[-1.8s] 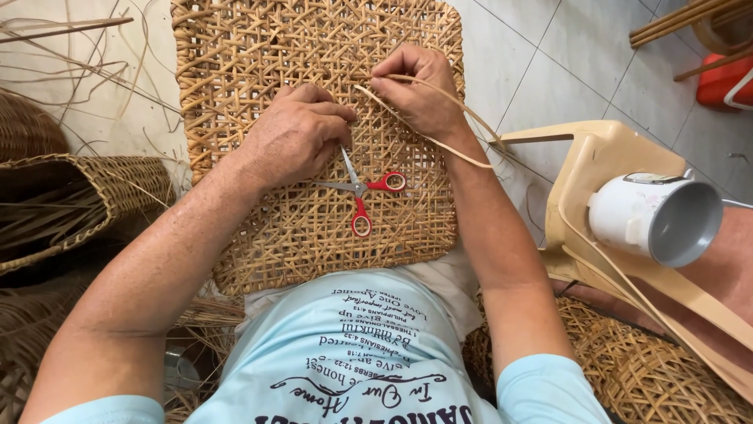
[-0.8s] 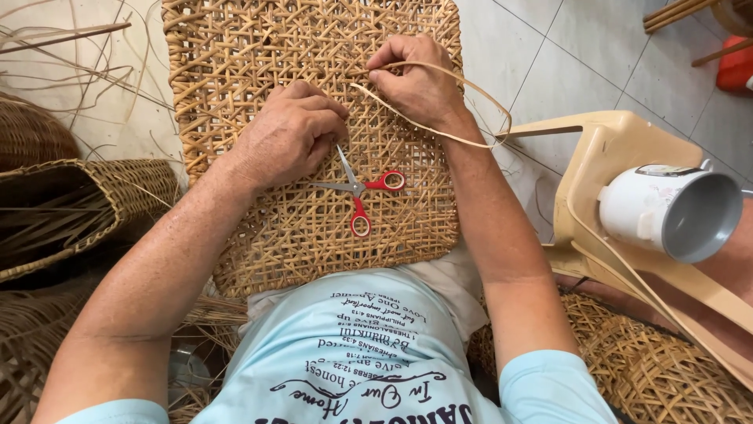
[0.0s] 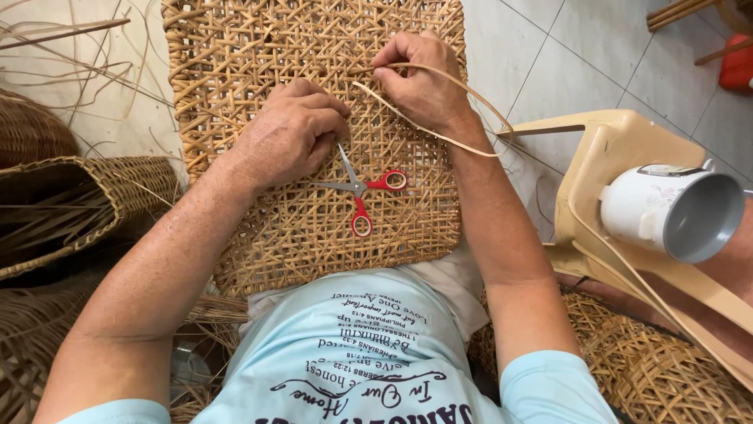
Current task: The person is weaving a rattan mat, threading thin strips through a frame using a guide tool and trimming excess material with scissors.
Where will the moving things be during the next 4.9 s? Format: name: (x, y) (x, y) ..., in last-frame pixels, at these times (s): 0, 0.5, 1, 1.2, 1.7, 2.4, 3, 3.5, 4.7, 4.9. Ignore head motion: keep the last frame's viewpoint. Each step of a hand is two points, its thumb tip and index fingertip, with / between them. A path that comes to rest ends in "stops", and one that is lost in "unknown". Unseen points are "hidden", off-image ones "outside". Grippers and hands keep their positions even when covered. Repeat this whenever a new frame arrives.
thin rattan strip: (482, 100) (483, 100) (486, 105) (489, 111) (494, 119) (449, 148) (439, 161) (409, 178) (421, 174) (449, 150)
woven rattan mat: (320, 130) (320, 131) (317, 132) (317, 132) (315, 138) (315, 138) (315, 138) (312, 145) stops
left hand: (330, 135)/(340, 141) (330, 135)/(339, 142) (319, 109)/(323, 83) (312, 94)/(323, 64) (328, 64)/(338, 55) (323, 69)/(326, 59) (331, 78)/(320, 70) (354, 156)/(351, 152) (349, 169)/(347, 162) (349, 170)/(349, 162)
right hand: (379, 70)/(382, 73) (379, 70)/(382, 74) (388, 73)/(387, 74) (390, 75)/(391, 78) (386, 69)/(389, 67) (364, 86)/(366, 83) (379, 88)/(381, 92) (376, 97)/(372, 99) (367, 100)/(367, 102) (371, 92)/(372, 97)

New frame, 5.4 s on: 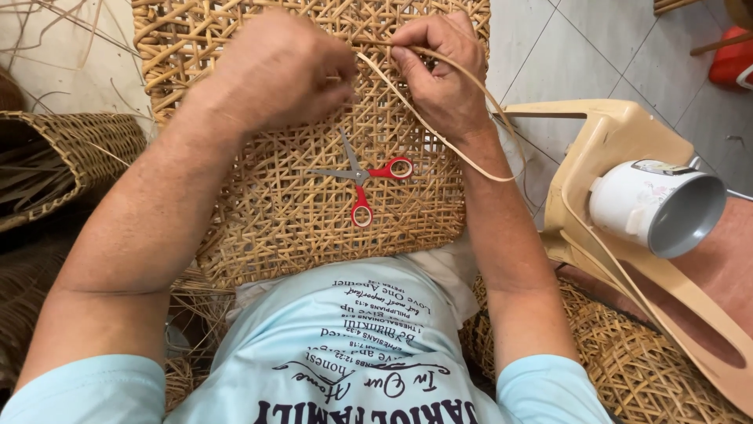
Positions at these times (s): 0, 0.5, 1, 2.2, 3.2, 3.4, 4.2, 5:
thin rattan strip: (497, 104) (502, 104) (514, 99) (515, 108) (514, 119) (514, 116) (525, 111) (532, 107)
left hand: (343, 87)/(340, 80) (320, 61)/(325, 31) (324, 61)/(329, 33) (329, 61)/(340, 41) (331, 62)/(345, 47) (330, 62)/(345, 45) (326, 60)/(342, 29) (321, 67)/(332, 42)
right hand: (395, 49)/(396, 52) (394, 46)/(395, 49) (401, 42)/(404, 48) (408, 49)/(407, 54) (406, 54)/(408, 58) (407, 54)/(408, 57) (409, 55)/(411, 54) (417, 54)/(418, 56)

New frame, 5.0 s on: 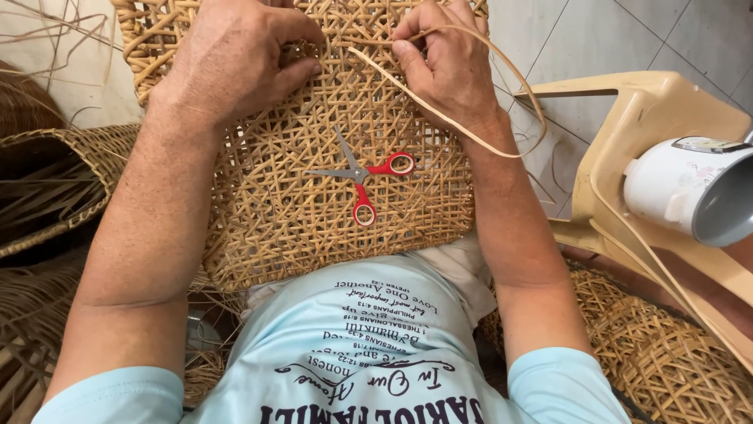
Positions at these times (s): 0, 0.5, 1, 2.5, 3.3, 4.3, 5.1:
thin rattan strip: (527, 88) (532, 83) (526, 92) (491, 115) (466, 135) (439, 147) (407, 131)
left hand: (306, 66)/(314, 40) (310, 67)/(321, 42) (309, 42)/(324, 13) (299, 30)/(327, 16) (325, 50)/(332, 26) (294, 23)/(284, 30) (306, 40)/(296, 38)
right hand: (401, 44)/(402, 46) (392, 45)/(395, 46) (408, 30)/(406, 32) (387, 58)/(392, 51) (371, 62)/(375, 58) (386, 55)/(384, 64) (376, 61)/(375, 66)

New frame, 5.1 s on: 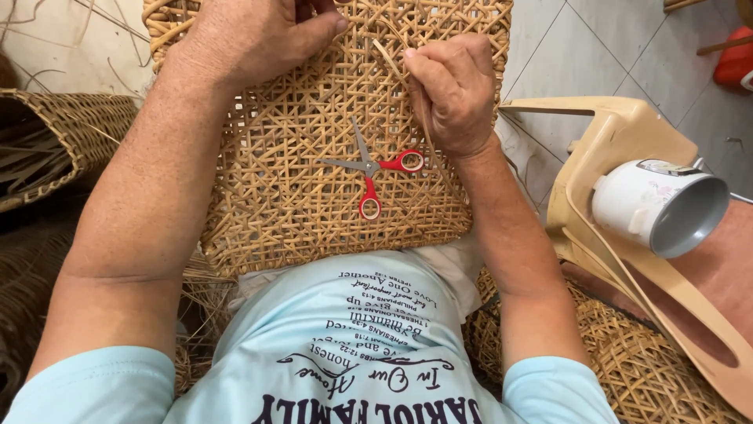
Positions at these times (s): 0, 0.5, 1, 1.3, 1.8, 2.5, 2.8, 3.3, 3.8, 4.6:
thin rattan strip: (427, 132) (418, 129) (423, 132) (461, 136) (511, 115) (525, 114) (535, 109) (544, 108) stops
left hand: (334, 26)/(323, 22) (335, 29)/(332, 17) (336, 32)/(336, 16) (335, 35)/(336, 19) (340, 38)/(344, 37) (338, 49)/(348, 38) (343, 42)/(348, 39) (344, 39)/(357, 36) (357, 22)/(348, 27) (360, 39)/(346, 42)
right hand: (405, 58)/(404, 62) (399, 67)/(398, 66) (396, 64)/(398, 69) (410, 52)/(410, 64) (412, 43)/(416, 45) (413, 40)/(417, 41) (414, 38)/(420, 39) (417, 37)/(421, 39) stops

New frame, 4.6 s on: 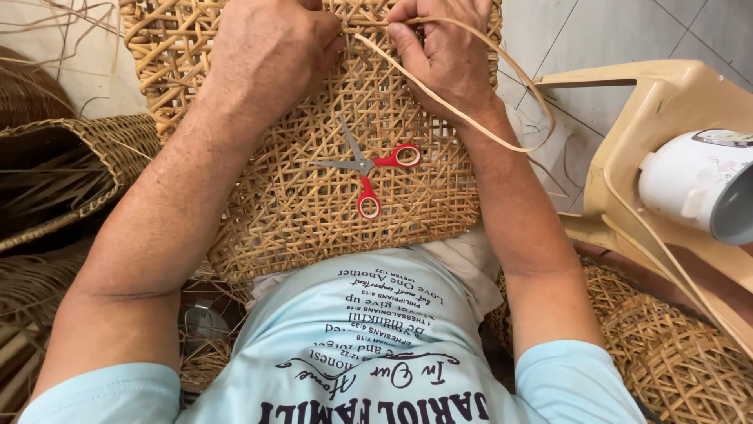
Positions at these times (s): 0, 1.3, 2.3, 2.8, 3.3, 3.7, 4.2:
thin rattan strip: (534, 90) (545, 86) (545, 83) (538, 87) (482, 101) (504, 103) (510, 103)
left hand: (334, 37)/(320, 42) (327, 43)/(326, 40) (339, 3)/outside outside outside (327, 36)/(326, 7) (338, 24)/(333, 22)
right hand: (392, 29)/(393, 29) (400, 27)/(397, 27) (401, 27)/(400, 29) (379, 28)/(389, 29) (350, 25)/(364, 31) (382, 20)/(388, 36) (393, 25)/(397, 34)

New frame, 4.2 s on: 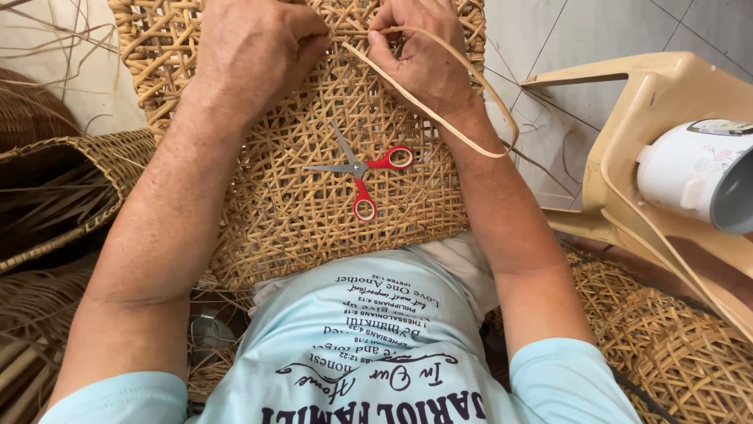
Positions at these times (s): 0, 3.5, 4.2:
thin rattan strip: (497, 100) (331, 31) (348, 32)
woven rattan mat: (316, 115) (307, 112) (297, 109)
left hand: (322, 35)/(317, 34) outside outside
right hand: (375, 33)/(380, 41) (352, 42)/(355, 49) (348, 44)/(355, 49)

